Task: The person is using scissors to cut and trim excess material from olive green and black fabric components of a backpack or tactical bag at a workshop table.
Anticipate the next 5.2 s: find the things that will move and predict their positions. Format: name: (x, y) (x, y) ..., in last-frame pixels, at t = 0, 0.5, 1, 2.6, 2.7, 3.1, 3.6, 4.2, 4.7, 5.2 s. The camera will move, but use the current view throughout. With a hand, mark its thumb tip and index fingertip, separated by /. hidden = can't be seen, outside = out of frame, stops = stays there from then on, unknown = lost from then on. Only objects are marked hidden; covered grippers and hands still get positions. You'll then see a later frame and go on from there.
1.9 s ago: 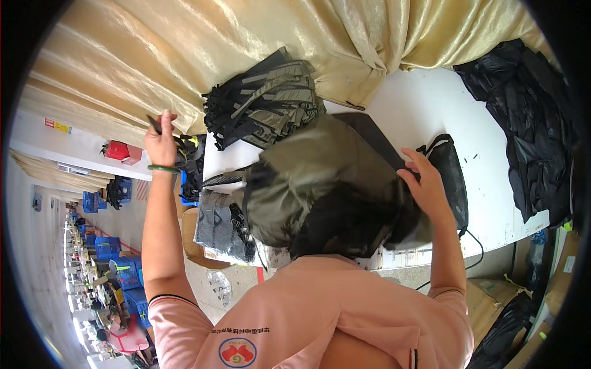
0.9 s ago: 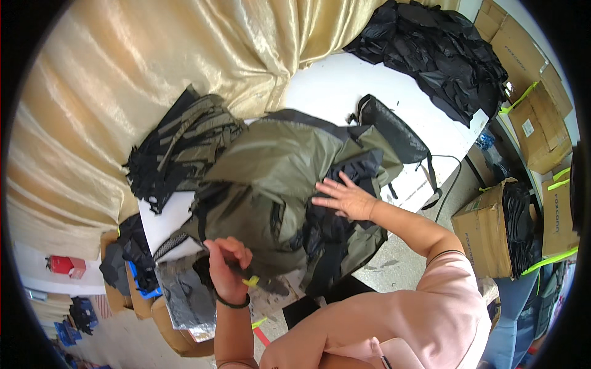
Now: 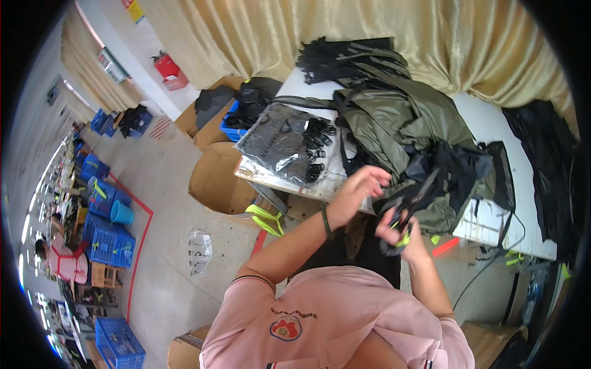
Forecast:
black scissors with neon yellow tie: (404, 214) (463, 223) (466, 192) (396, 232) (402, 231) (463, 239) (459, 232) (452, 234) (397, 219) (384, 217)
olive and black backpack panel: (439, 184) (435, 183) (385, 165) (345, 260) (346, 260) (358, 242) (371, 237) (382, 241) (363, 233) (352, 240)
left hand: (378, 181)/(386, 178) (405, 183)/(402, 174) (310, 90)/(305, 79) (305, 208)/(302, 200) (301, 206)/(302, 199) (287, 188)/(283, 179) (336, 193)/(338, 189) (322, 209)/(322, 199) (343, 213)/(347, 205) (350, 219)/(354, 213)
right hand: (379, 229)/(387, 226) (447, 219)/(456, 221) (446, 187)/(454, 190) (395, 241)/(402, 234) (401, 240)/(408, 232) (447, 242)/(456, 242) (445, 237)/(452, 238) (438, 239)/(446, 237) (400, 236)/(416, 216) (389, 238)/(405, 216)

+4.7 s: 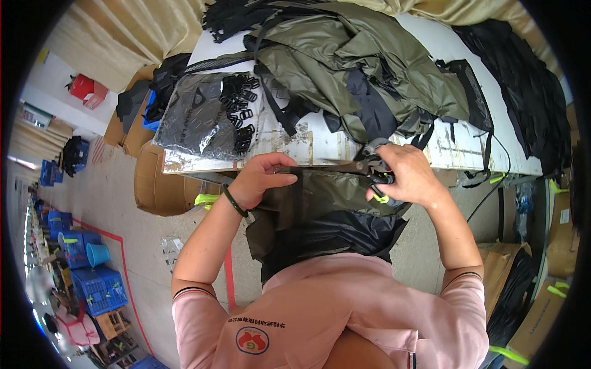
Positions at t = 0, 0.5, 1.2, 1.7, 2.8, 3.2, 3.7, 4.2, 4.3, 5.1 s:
black scissors with neon yellow tie: (365, 169) (347, 171) (354, 176) (383, 213) (370, 205) (381, 205) (418, 184) (395, 205) (394, 205) (415, 218)
olive and black backpack panel: (323, 208) (319, 218) (321, 221) (319, 196) (319, 185) (318, 202) (337, 220) (337, 221) (337, 221) (328, 208)
left hand: (293, 180)/(295, 168) (303, 186)/(307, 176) (307, 192)/(311, 182) (269, 147)/(272, 138) (332, 210)/(333, 204) (344, 206)/(340, 198) (326, 220)/(326, 213) (323, 216)/(324, 210) (323, 217)/(324, 209) (374, 233)/(374, 225)
right hand: (375, 190)/(389, 160) (361, 196)/(375, 164) (367, 195)/(383, 170) (381, 221)/(384, 212) (372, 211)/(367, 198) (376, 195)/(372, 198) (390, 212)/(397, 202) (379, 221)/(385, 207) (379, 222)/(385, 209) (426, 236)/(441, 212)

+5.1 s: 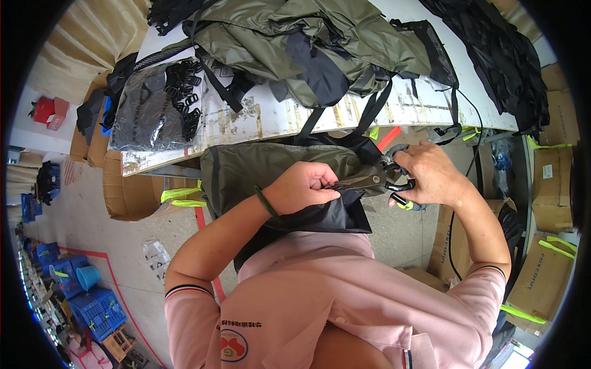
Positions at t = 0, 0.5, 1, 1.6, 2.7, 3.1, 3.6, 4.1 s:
black scissors with neon yellow tie: (380, 179) (378, 182) (384, 182) (389, 156) (405, 143) (397, 142) (375, 93) (376, 33)
olive and black backpack panel: (282, 180) (282, 183) (285, 184) (289, 186) (285, 187) (275, 185) (63, 165) (135, 188)
left hand: (336, 200)/(335, 192) (337, 203)/(337, 196) (338, 205)/(337, 199) (254, 222)/(247, 192) (227, 166)/(236, 168) (207, 171)/(215, 169) unknown
right hand: (397, 197)/(410, 169) (396, 199)/(408, 174) (391, 202)/(406, 178) (380, 175)/(381, 161) (396, 153)/(402, 145) (387, 156)/(393, 145) (358, 105)/(364, 95) (362, 42)/(378, 36)

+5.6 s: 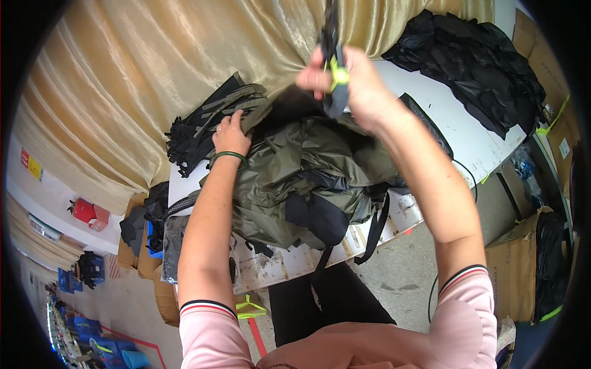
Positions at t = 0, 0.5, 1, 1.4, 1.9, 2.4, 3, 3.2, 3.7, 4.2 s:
black scissors with neon yellow tie: (331, 55) (547, 142) (442, 283) (366, 288) (376, 269) (382, 262) (311, 308) stops
olive and black backpack panel: (286, 106) (309, 180) (336, 311) (330, 318) (328, 318) (327, 323) (306, 340) stops
left hand: (250, 132)/(242, 112) (136, 215)/(136, 197) (297, 368)/(297, 358) (276, 324)/(272, 315) (271, 328)/(265, 323) (282, 333)/(276, 326) stops
right hand: (305, 82)/(315, 69) (526, 152)/(531, 131) (451, 301)/(448, 289) (372, 297)/(366, 289) (379, 273)/(373, 268) (385, 271)/(382, 264) (327, 316)/(326, 296) stops

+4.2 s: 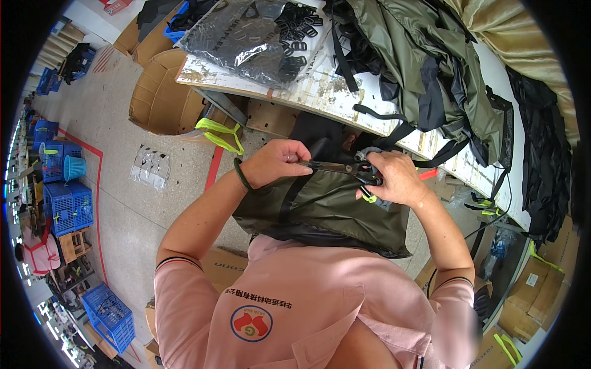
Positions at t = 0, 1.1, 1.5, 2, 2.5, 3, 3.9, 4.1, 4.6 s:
black scissors with neon yellow tie: (355, 169) (356, 171) (397, 181) (388, 226) (413, 227) (416, 234) (423, 238) (422, 238) (432, 238)
olive and black backpack panel: (326, 203) (328, 205) (332, 199) (342, 180) (365, 185) (362, 180) stops
left hand: (308, 174)/(307, 164) (310, 178)/(310, 169) (291, 153)/(291, 142) (359, 228)/(368, 219) (369, 220)/(368, 218) (393, 239)/(393, 233) (391, 237)/(391, 233) unknown
right hand: (367, 190)/(378, 169) (365, 191)/(382, 171) (390, 208)/(403, 193) (385, 237)/(390, 226) (400, 239)/(404, 230) (422, 251)/(435, 238) (428, 256)/(445, 244) (427, 258)/(443, 245) (421, 250)/(437, 240)

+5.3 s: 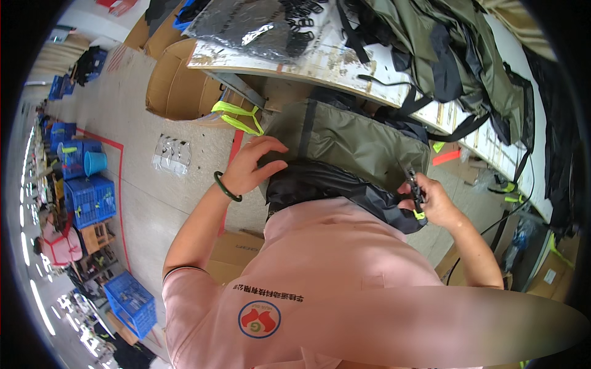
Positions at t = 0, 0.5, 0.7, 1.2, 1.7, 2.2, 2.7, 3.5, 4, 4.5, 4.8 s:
black scissors with neon yellow tie: (416, 194) (394, 171) (406, 157) (487, 43) (548, 85) hidden hidden (454, 105) (390, 126) (342, 127) (348, 114)
olive and black backpack panel: (346, 161) (329, 159) (295, 146) (186, 80) (208, 72) (265, 58) hidden hidden hidden hidden hidden
olive and black backpack panel: hidden hidden hidden (469, 22) (514, 49) hidden hidden (379, 147) (390, 175) (368, 164) (372, 153)
black zip pouch with straps: (525, 111) (525, 111) (525, 111) (525, 111) (525, 111) (525, 111) (525, 111) (525, 111) (525, 111) (516, 106) (530, 136)
left hand: (284, 167)/(285, 152) (297, 157)/(301, 157) (207, 113)/(214, 110) (146, 39)/(141, 35) (411, 16)/outside (496, 80)/(503, 70) unknown
right hand: (404, 207)/(408, 192) (387, 188)/(396, 171) (393, 176)/(406, 156) (468, 41)/(486, 39) (524, 62)/(537, 67) unknown

